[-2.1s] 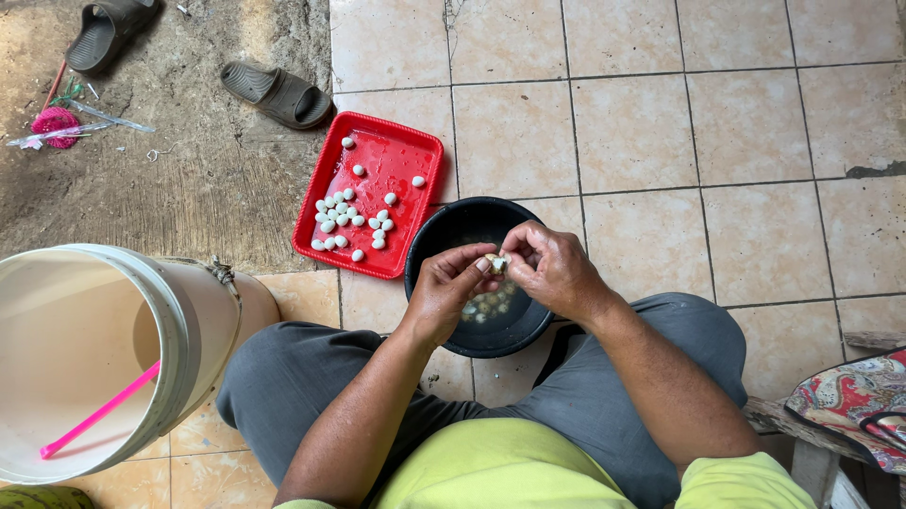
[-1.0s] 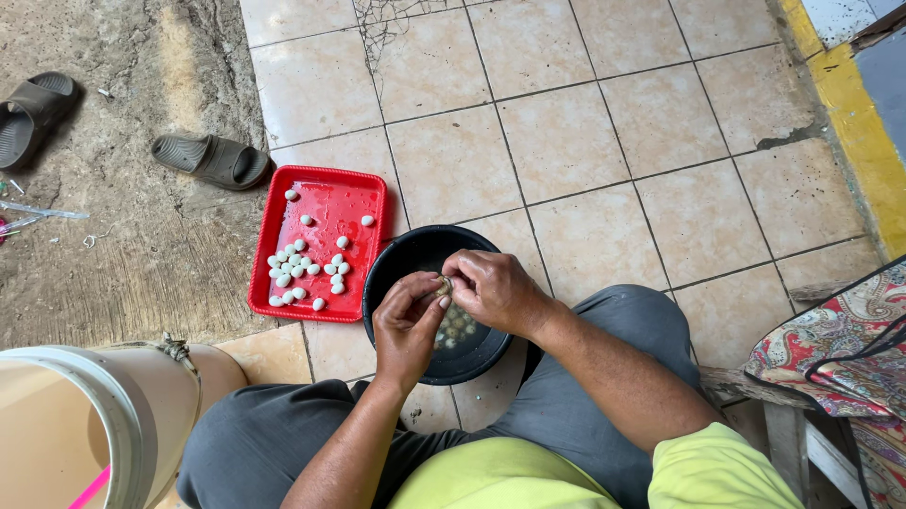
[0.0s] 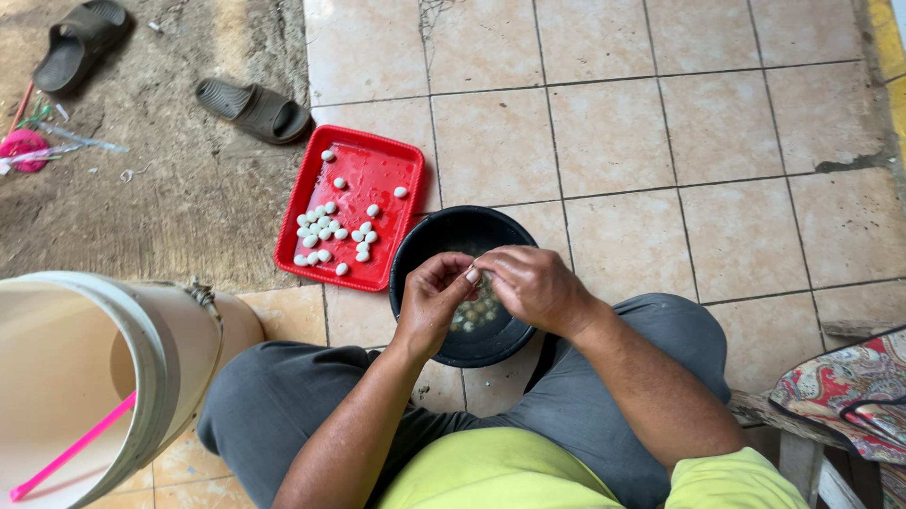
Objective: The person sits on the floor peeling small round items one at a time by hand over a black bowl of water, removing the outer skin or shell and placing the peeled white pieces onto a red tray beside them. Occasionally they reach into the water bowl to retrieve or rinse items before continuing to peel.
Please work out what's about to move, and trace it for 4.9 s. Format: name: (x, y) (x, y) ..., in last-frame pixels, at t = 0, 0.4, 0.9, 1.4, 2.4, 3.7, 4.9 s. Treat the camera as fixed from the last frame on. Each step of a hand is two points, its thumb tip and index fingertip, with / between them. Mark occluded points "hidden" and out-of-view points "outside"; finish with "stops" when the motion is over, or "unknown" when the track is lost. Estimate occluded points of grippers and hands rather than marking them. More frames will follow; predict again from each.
left hand: (473, 272)/(476, 266) (474, 274)/(475, 266) (467, 271)/(474, 258) (467, 266)/(474, 257) (482, 282)/(482, 264) (465, 261)/(476, 253) (471, 278)/(460, 239)
right hand: (488, 274)/(479, 263) (488, 274)/(487, 262) (497, 255)/(495, 249) (504, 247)/(500, 246) (490, 257)/(487, 248) (504, 243)/(495, 240) (481, 266)/(475, 258)

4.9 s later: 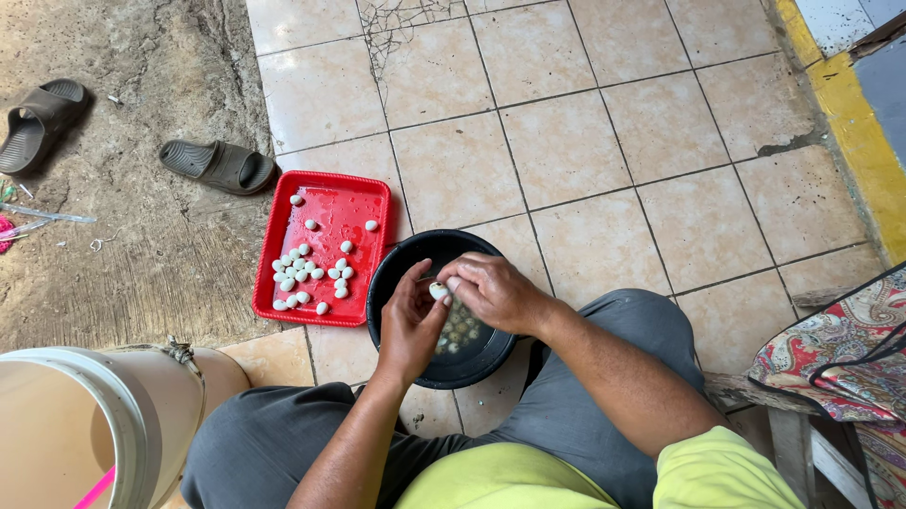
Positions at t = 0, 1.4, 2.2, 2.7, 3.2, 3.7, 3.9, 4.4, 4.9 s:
small quail egg: (439, 291) hidden (328, 302) stops
left hand: (444, 299)/(428, 264) (334, 281)/(336, 284) (454, 325)/(453, 305) (451, 313)/(447, 298) (426, 280)/(420, 270) (435, 283)/(432, 265) (430, 288)/(430, 275) (423, 291)/(423, 278) (437, 294)/(430, 271)
right hand: (449, 287)/(442, 280) (452, 297)/(449, 295) (427, 323)/(421, 322) (418, 356)/(412, 353) (427, 310)/(418, 306) (449, 270)/(442, 264) (441, 278)/(433, 274) (436, 280)/(427, 276) (450, 267)/(440, 269)

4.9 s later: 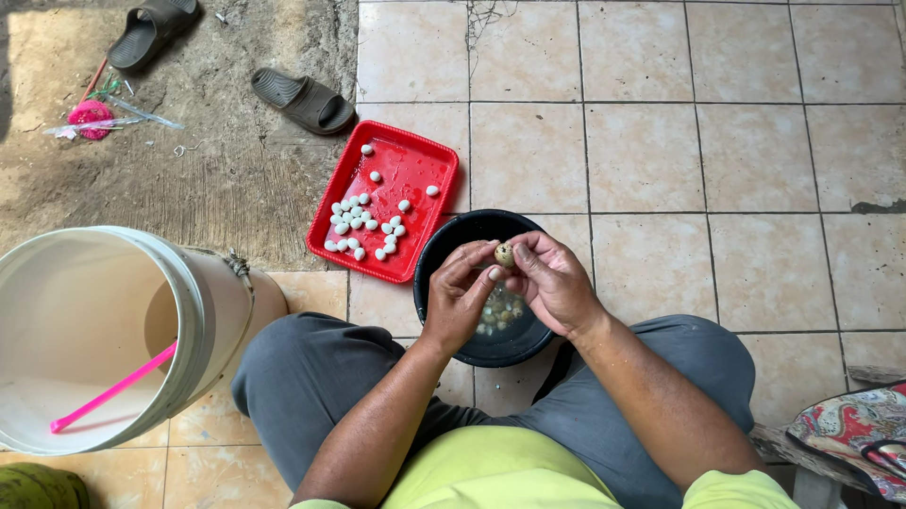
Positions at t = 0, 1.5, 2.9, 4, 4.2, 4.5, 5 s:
small quail egg: (504, 256) (500, 276) stops
left hand: (499, 270)/(497, 246) (503, 285)/(505, 261) (492, 275)/(503, 267) stops
right hand: (518, 247)/(507, 247) (514, 274)/(513, 262) (518, 271)/(511, 259) (524, 271)/(521, 266) (533, 262)/(522, 257) (519, 280)/(507, 265) (521, 271)/(514, 258)

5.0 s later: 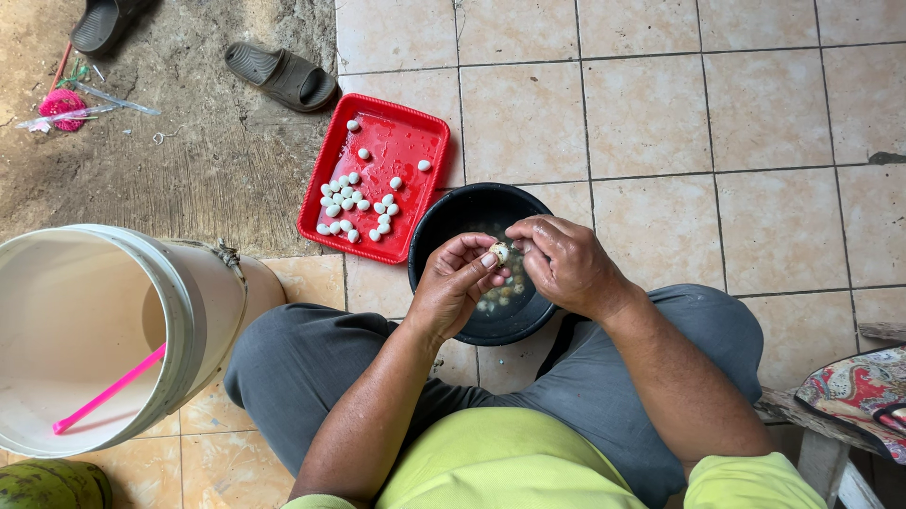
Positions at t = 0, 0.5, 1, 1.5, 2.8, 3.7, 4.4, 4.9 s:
right hand: (518, 247)/(510, 234) (511, 253)/(510, 242) (520, 253)/(517, 243) (533, 230)/(524, 224) (514, 239)/(516, 225) (498, 254)/(497, 240) (501, 253)/(499, 240) (495, 248)/(495, 237)

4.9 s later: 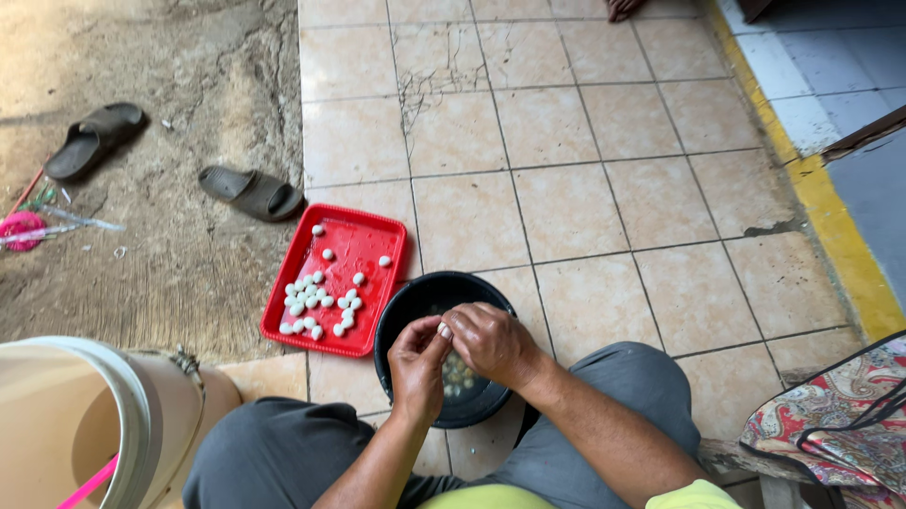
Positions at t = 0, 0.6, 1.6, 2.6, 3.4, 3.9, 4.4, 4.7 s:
left hand: (444, 329)/(442, 321) (441, 322)/(446, 308) (438, 323)/(449, 311) (445, 323)/(457, 312) (442, 327)/(459, 319) (441, 325)/(458, 314) (439, 324)/(452, 311) (424, 315)/(437, 303)
right hand: (451, 331)/(450, 321) (462, 315)/(458, 311) (474, 309)/(472, 300) (481, 299)/(474, 293) (457, 337)/(446, 318) (458, 316)/(460, 311) (470, 303)/(467, 294) (466, 305)/(463, 296)

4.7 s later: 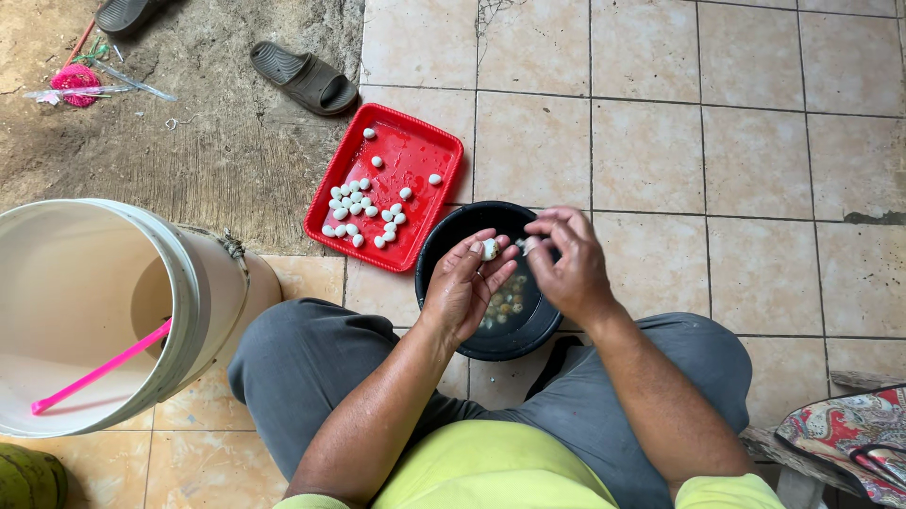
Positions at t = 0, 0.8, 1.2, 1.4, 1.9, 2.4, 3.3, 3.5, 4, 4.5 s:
small quail egg: (488, 249) (493, 253) (492, 256) (499, 260) (501, 257) hidden hidden hidden (403, 199) (403, 199)
left hand: (478, 243)/(494, 233) (486, 242)/(500, 231) (485, 249)/(498, 237) (489, 248)/(501, 236) (490, 248)/(505, 237) (404, 171)/(408, 174) (395, 202)/(394, 200) (400, 205)/(398, 191) (513, 233)/(524, 216) (473, 287)/(469, 285)
right hand: (528, 241)/(527, 230) (508, 260)/(500, 242) (508, 261)/(502, 249) (505, 261)/(503, 247) (515, 249)/(514, 242) (506, 276)/(509, 268) (492, 291)/(494, 289) (485, 289)/(485, 280) (495, 281)/(490, 255) (486, 301)/(480, 291)

